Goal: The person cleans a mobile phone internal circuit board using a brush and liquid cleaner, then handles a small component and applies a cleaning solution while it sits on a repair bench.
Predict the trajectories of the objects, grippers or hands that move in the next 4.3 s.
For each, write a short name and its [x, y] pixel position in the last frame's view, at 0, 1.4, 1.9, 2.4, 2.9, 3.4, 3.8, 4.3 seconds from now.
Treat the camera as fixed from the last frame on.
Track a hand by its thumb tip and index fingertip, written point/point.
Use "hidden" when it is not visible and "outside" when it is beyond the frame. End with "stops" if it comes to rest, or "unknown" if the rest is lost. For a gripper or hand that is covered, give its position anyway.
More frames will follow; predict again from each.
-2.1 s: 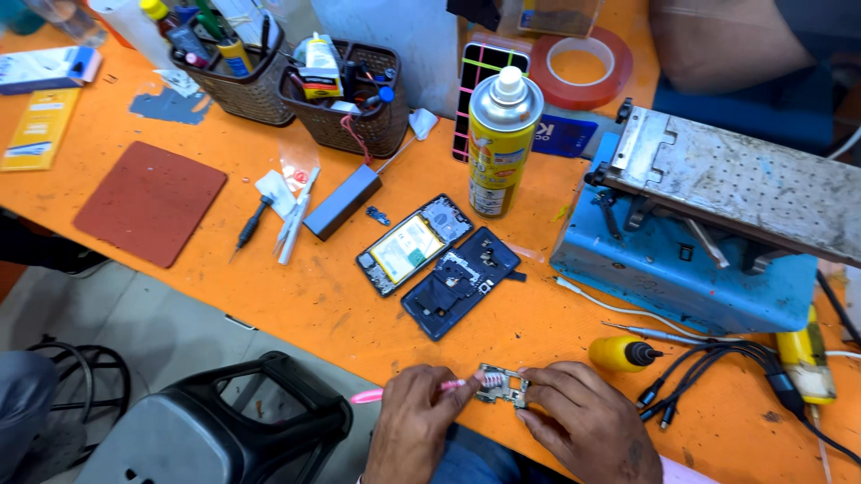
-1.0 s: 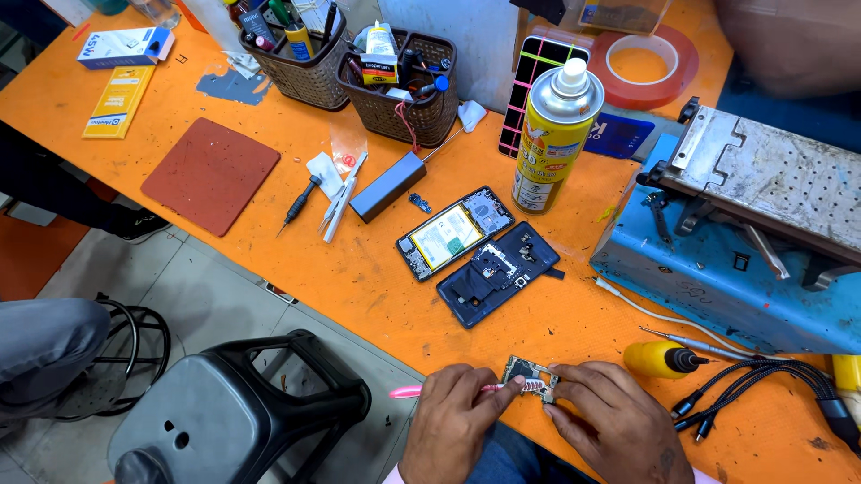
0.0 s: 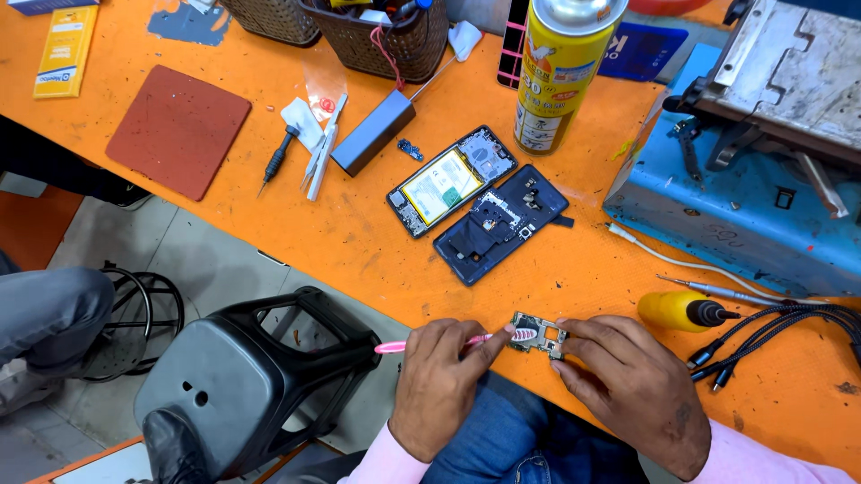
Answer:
pink toothbrush: [465, 342] [479, 342] [487, 346] [494, 344] [506, 340] [499, 340] [467, 334] [485, 348]
left hand: [480, 360]/[508, 328] [500, 352]/[529, 336] [492, 352]/[520, 335] [482, 353]/[510, 336] [488, 354]/[511, 336] [484, 356]/[514, 337] [490, 345]/[508, 326] [496, 358]/[525, 341]
right hand: [556, 367]/[567, 345] [564, 374]/[574, 355] stops

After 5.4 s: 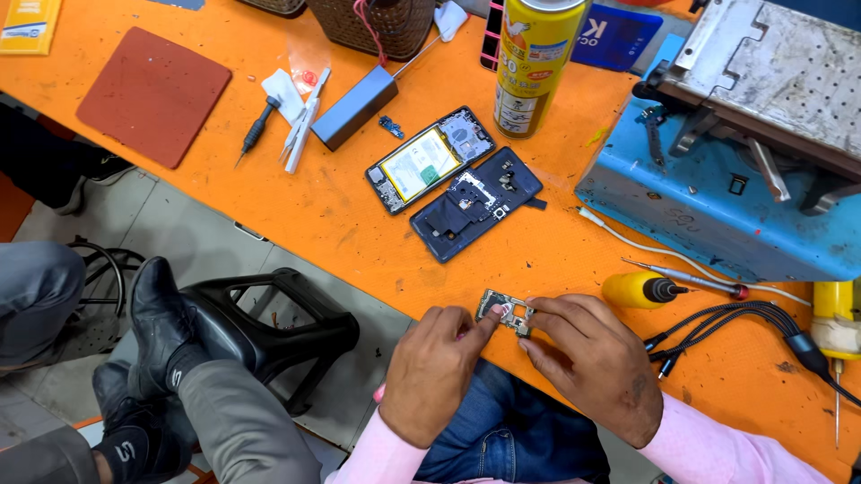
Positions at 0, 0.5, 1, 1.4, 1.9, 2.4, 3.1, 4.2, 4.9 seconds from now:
pink toothbrush: [479, 323] [470, 287] [493, 298] [484, 312] [489, 314] [479, 316] [488, 323] [456, 325] [469, 335]
small phone circuit board: [506, 312] [494, 294] [512, 304] [504, 305] [503, 309] [501, 319] stops
left hand: [475, 343]/[501, 308] [454, 327]/[471, 284] [473, 343]/[492, 295] [473, 354]/[490, 304] [474, 358]/[498, 303] [444, 349]/[484, 313] [464, 350]/[500, 317] [457, 351]/[482, 313] [467, 347]/[496, 325]
right hand: [525, 346]/[533, 318] [622, 472]/[631, 438] [534, 333]/[538, 307] [518, 335]/[524, 293] [521, 336]/[527, 298] [523, 353]/[525, 311] stops

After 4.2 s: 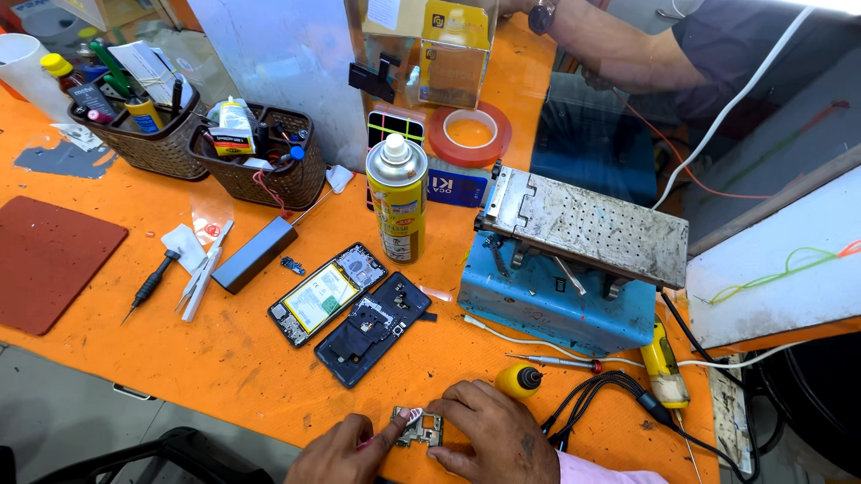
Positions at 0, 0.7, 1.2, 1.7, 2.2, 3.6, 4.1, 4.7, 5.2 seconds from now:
pink toothbrush: [377, 437] [390, 446] [386, 449] [378, 438] [379, 445] [357, 446] [375, 443] [370, 458] [370, 458]
left hand: [380, 465]/[401, 419] [389, 459]/[415, 430] [390, 456]/[419, 425] [387, 454]/[417, 416] [386, 461]/[419, 428] [369, 463]/[397, 428] [374, 471]/[395, 432] [398, 467]/[412, 449] [398, 471]/[413, 456]
right hand: [435, 460]/[434, 415] [435, 458]/[434, 412] [440, 458]/[431, 413] [439, 441]/[438, 399] [438, 444]/[436, 404] [437, 461]/[436, 419] [440, 464]/[435, 417] stops

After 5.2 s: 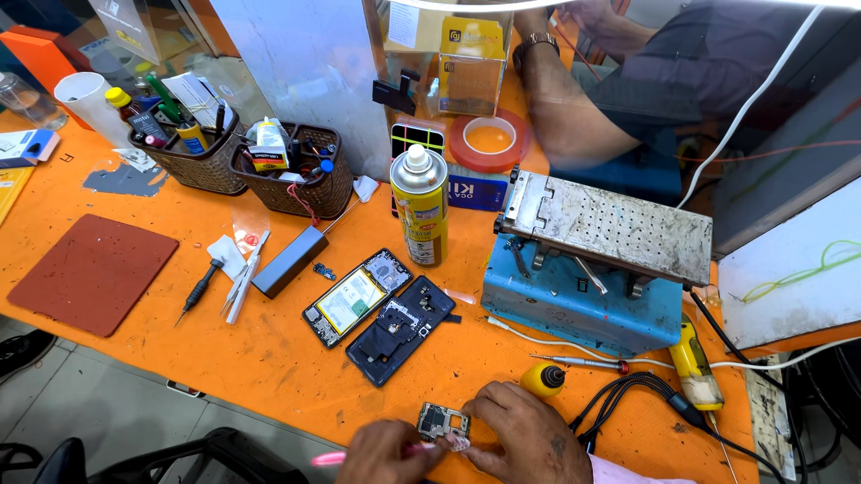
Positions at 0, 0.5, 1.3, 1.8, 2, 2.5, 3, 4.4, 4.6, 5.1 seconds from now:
pink toothbrush: [406, 448] [408, 455] [409, 456] [403, 442] [381, 425] [386, 427] [383, 437] [385, 432] [396, 437] [447, 410]
left hand: [434, 461]/[448, 448] [438, 464]/[449, 450] [418, 475]/[448, 444] [417, 461]/[445, 434] [396, 440]/[419, 409] [403, 443]/[429, 407] [408, 447]/[432, 414] [396, 447]/[427, 408] [406, 451]/[437, 414] [420, 438]/[449, 406]
right hand: [468, 456]/[467, 411] [468, 458]/[466, 410] [466, 456]/[467, 416] [466, 452]/[470, 408] [465, 451]/[470, 408] [464, 449]/[465, 404] [461, 449]/[466, 404] [464, 455]/[465, 409] [465, 454]/[464, 410] outside

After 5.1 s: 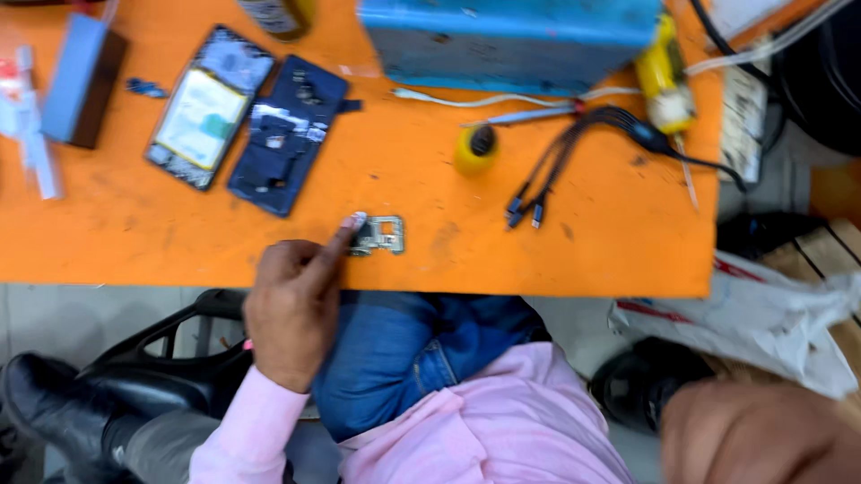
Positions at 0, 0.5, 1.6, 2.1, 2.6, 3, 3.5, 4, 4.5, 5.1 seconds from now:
pink toothbrush: [350, 226] [336, 226] [332, 241] [329, 239] [316, 240] [326, 228] [318, 220] [317, 217] [321, 228] [320, 246]
small phone circuit board: [377, 234] [377, 234] [377, 234] [377, 234] [377, 234] [377, 234] [359, 221] stops
left hand: [328, 265]/[348, 221] [315, 268]/[336, 232] [314, 271]/[331, 237] [312, 270]/[328, 235] [299, 275]/[312, 236] [318, 282]/[325, 223] [308, 282]/[323, 218] [318, 276]/[315, 214] [327, 275]/[317, 222] [333, 273]/[327, 232]
right hand: [680, 432]/[690, 434] outside/[626, 481] [523, 199]/[514, 190] [532, 169]/[523, 162] [511, 348]/[502, 313] [377, 243]/[365, 188] [376, 247]/[371, 195] [378, 246]/[374, 198] [368, 252]/[362, 201] [374, 251]/[367, 199]

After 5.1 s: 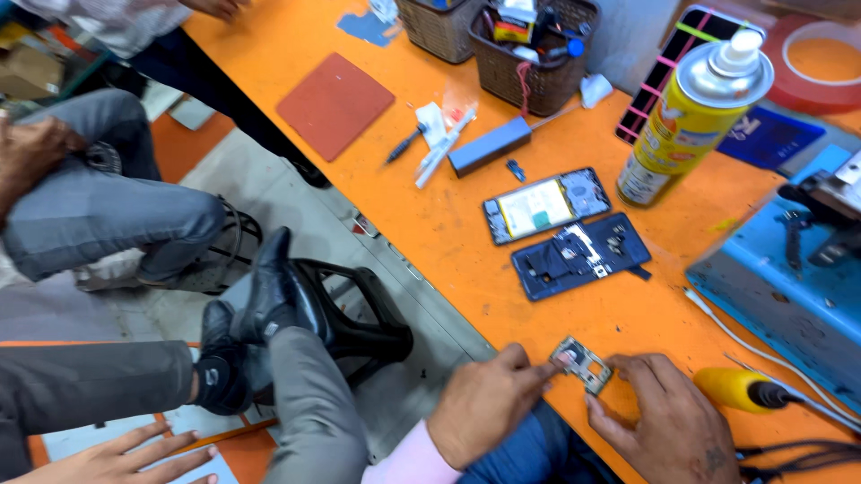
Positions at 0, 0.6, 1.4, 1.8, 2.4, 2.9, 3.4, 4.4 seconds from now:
pink toothbrush: [557, 363] [574, 352] [579, 348] [567, 350] [563, 358] [569, 347] [527, 332] [524, 320]
left hand: [551, 391]/[571, 359] [550, 382]/[574, 355] [567, 383]/[583, 349] [557, 381]/[581, 347] [536, 384]/[575, 359] [528, 359]/[582, 352] [540, 360]/[588, 353] [535, 352]/[569, 347]
right hand: [586, 398]/[613, 357] [598, 399]/[620, 363] [599, 398]/[620, 365] [604, 398]/[624, 363] stops

